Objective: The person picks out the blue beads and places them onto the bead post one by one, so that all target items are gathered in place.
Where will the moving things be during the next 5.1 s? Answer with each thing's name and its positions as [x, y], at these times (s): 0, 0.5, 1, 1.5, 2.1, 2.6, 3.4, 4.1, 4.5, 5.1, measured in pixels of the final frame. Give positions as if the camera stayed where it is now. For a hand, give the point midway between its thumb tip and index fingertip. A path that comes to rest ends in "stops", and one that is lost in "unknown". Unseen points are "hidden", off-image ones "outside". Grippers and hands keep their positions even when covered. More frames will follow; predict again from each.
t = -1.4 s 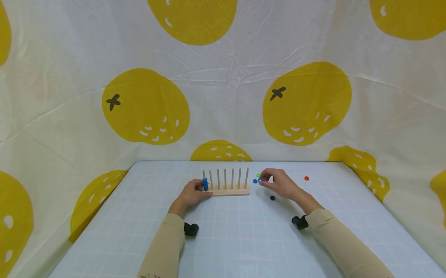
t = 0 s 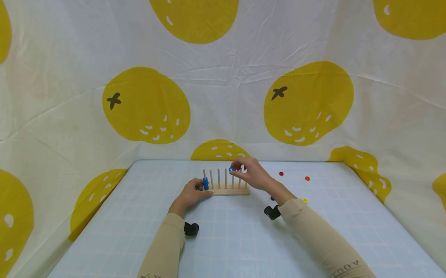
blue ring bead: [231, 170] [217, 167] [205, 168] [204, 170] [204, 172] [205, 177] stops
right hand: [229, 173] [216, 171] [203, 171] [202, 172] [202, 173] [202, 172] [213, 170] [248, 172] [256, 177] [256, 183]

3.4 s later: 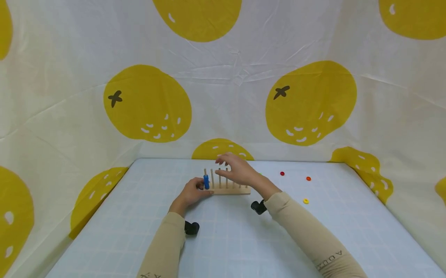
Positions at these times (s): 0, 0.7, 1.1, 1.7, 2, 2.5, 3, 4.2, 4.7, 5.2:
blue ring bead: [257, 181] [257, 181] [257, 181] [257, 181] [256, 182] [256, 184] [258, 179] [244, 170] [228, 168] [215, 166]
right hand: [215, 169] [250, 171] [257, 176] [257, 183] [257, 186] [257, 186] [257, 182] [243, 173] [226, 171] [212, 170]

